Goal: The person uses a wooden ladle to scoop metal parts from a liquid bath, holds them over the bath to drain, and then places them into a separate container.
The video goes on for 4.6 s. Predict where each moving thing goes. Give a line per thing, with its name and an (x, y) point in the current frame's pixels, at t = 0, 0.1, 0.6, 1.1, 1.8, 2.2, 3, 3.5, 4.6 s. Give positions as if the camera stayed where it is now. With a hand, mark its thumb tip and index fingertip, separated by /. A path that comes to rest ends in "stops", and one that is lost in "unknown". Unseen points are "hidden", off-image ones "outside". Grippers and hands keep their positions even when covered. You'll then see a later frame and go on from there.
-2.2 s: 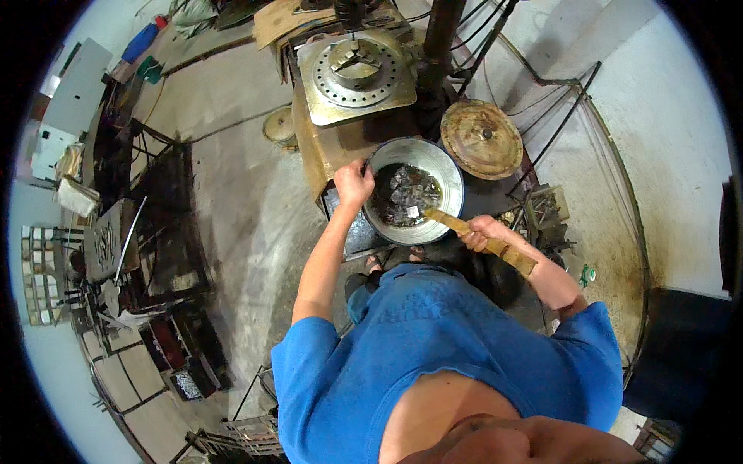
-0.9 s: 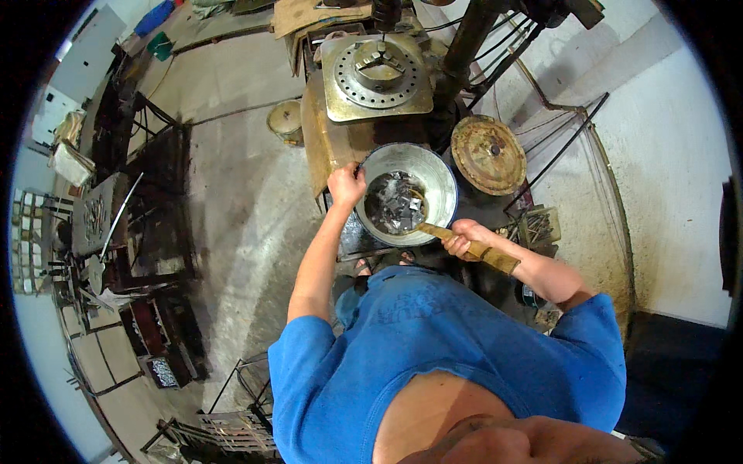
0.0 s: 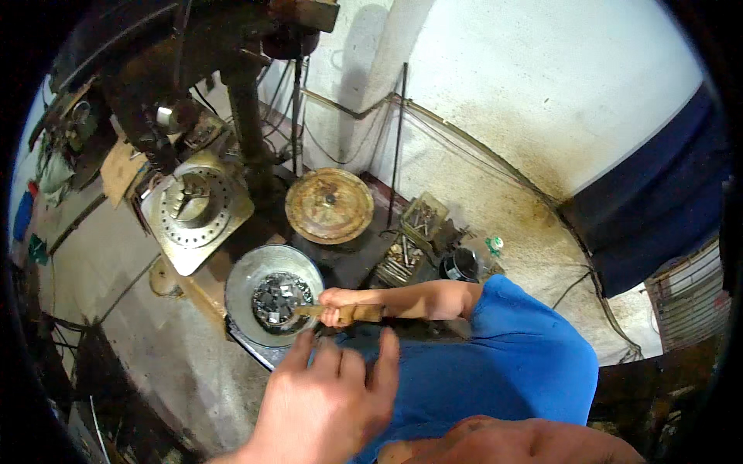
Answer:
wooden ladle with woven strainer basket: (311, 311) (309, 311) (326, 305) (314, 313) (344, 305) stops
batch of square metal parts: (279, 302) (276, 301) (291, 293) (273, 305) (293, 294) (301, 294) stops
left hand: (353, 381)/(364, 341) (352, 392)/(360, 355) (240, 340)/(249, 305) (240, 294)/(222, 288) (232, 282)/(227, 284) stops
right hand: (318, 309)/(320, 311) (318, 306)/(320, 310) (326, 300)/(328, 306) (328, 309)/(321, 319) (413, 310)/(395, 320) (430, 297)/(405, 308) (427, 297)/(407, 311) stops

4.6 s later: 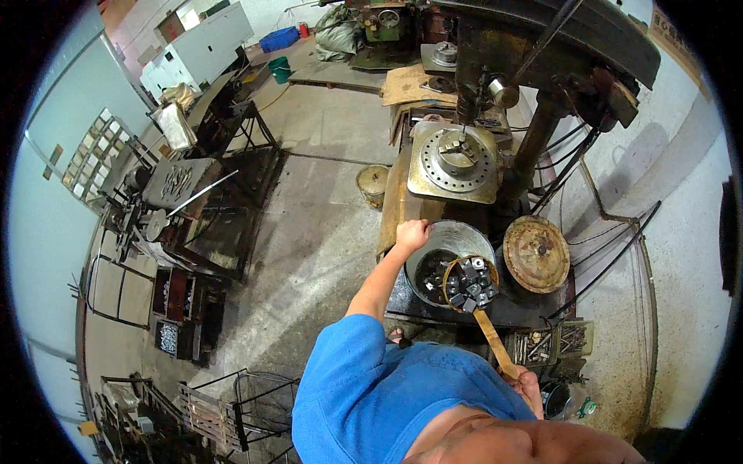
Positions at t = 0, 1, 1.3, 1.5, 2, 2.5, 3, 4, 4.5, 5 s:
wooden ladle with woven strainer basket: (484, 321) (483, 321) (484, 321) (483, 321) (484, 321) (487, 323) (489, 320) (489, 305) (491, 314) (496, 317)
batch of square metal parts: (470, 283) (470, 283) (470, 283) (470, 283) (471, 283) (474, 284) (472, 283) (461, 267) stops
left hand: (433, 227)/(426, 227) (431, 227)/(424, 229) (431, 227)/(424, 229) (432, 227)/(425, 228) (430, 227)/(424, 227) (435, 227)/(427, 227) (437, 226)/(430, 227) (442, 311)/(455, 303) (508, 303)/(522, 302) (513, 305)/(529, 302)
right hand: (523, 377)/(500, 370) (526, 377)/(501, 373) (524, 378)/(500, 372) (521, 379)/(500, 370) (521, 375)/(500, 370) (527, 378)/(507, 376) (535, 371)/(515, 371) (544, 351)/(524, 345) (527, 354)/(510, 349) (528, 366)/(509, 361)

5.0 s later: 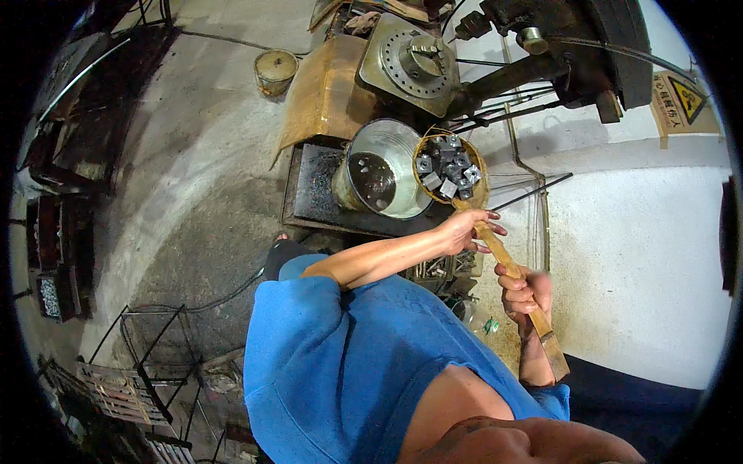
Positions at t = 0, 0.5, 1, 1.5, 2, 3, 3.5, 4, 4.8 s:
wooden ladle with woven strainer basket: (478, 226) (478, 229) (477, 227) (476, 221) (472, 226) (482, 217) (471, 220) (477, 211) (180, 202)
batch of square metal parts: (447, 167) (449, 165) (446, 165) (447, 159) (442, 166) (439, 165) (433, 177) (439, 160) (142, 197)
left hand: (489, 217)/(497, 218) (490, 221)/(500, 223) (489, 218)/(497, 224) (490, 217)/(499, 223) (485, 222)/(493, 229) (493, 208)/(501, 212) (474, 208)/(483, 212) (480, 195)/(486, 198) (191, 176)/(204, 168)
right hand: (530, 275)/(507, 270) (537, 292)/(506, 279) (537, 285)/(502, 271) (537, 283)/(504, 269) (536, 277)/(503, 264) (545, 271)/(512, 261) (529, 257)/(500, 253) (541, 260)/(508, 251) (185, 190)/(180, 216)

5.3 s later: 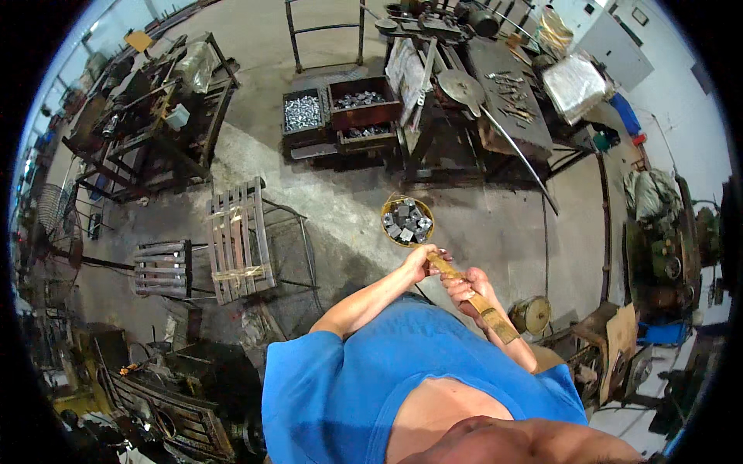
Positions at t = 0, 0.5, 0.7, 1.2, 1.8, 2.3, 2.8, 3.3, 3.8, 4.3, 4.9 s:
wooden ladle with woven strainer basket: (433, 258) (388, 160) (379, 111) (367, 92) (365, 88) (364, 79) (311, 75) (296, 151) (290, 192) (210, 186) (181, 317)
batch of square metal parts: (406, 220) (370, 151) (366, 110) (354, 99) (354, 99) (354, 99) (354, 99) (354, 99) hidden hidden hidden
left hand: (437, 249)/(444, 251) (381, 164)/(384, 173) (309, 166)/(313, 167) (266, 216)/(268, 216) (280, 193)/(281, 195) (289, 197)/(289, 200) (280, 214)/(280, 216) (400, 319)/(400, 319) (415, 313)/(409, 318) (421, 388)/(418, 389) (387, 451)/(385, 451)
right hand: (467, 270)/(445, 273) (407, 154)/(395, 158) (398, 110)/(387, 117) (368, 107)/(372, 108) (372, 106)/(377, 107) (376, 89)/(372, 90) (330, 93)/(334, 91) (301, 174)/(305, 174) (303, 198)/(307, 198) (235, 216)/(242, 213) (215, 335)/(219, 335)

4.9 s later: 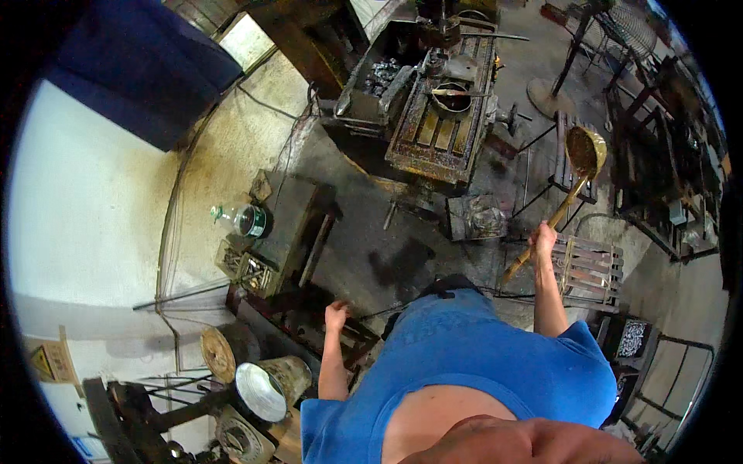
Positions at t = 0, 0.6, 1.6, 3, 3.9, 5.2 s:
wooden ladle with woven strainer basket: (569, 197) (535, 192) (412, 173) (398, 162) (398, 159) (398, 148)
handful of square metal parts: hidden hidden hidden (421, 80) (419, 78) (422, 119)
left hand: (345, 305)/(344, 300) (331, 167)/(335, 155) (392, 78)/(406, 71) (420, 88)/(430, 77) (424, 83)/(424, 78) (408, 68)/(413, 61)
right hand: (542, 222)/(541, 225) (513, 224)/(510, 223) (375, 225)/(377, 215) (341, 182)/(349, 180) (343, 183)/(352, 176) (373, 181)/(368, 175)

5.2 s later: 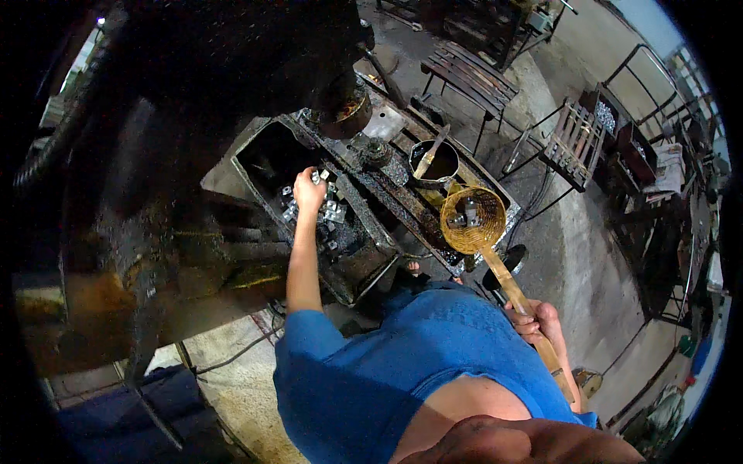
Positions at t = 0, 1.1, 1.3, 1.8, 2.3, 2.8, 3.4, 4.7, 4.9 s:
left hand: (320, 179)/(314, 168) (319, 180)/(320, 176) (320, 176)/(319, 170) (326, 180)/(311, 158) (324, 179)/(316, 169) (328, 170)/(315, 168) (306, 177)/(294, 183) (337, 198)/(331, 184) (335, 195)/(336, 182)
right hand: (536, 305)/(512, 306) (518, 325)/(493, 317) (521, 325)/(497, 315) (524, 323)/(501, 314) (515, 330)/(492, 319) (514, 329)/(489, 320) (524, 317)/(498, 311) stops

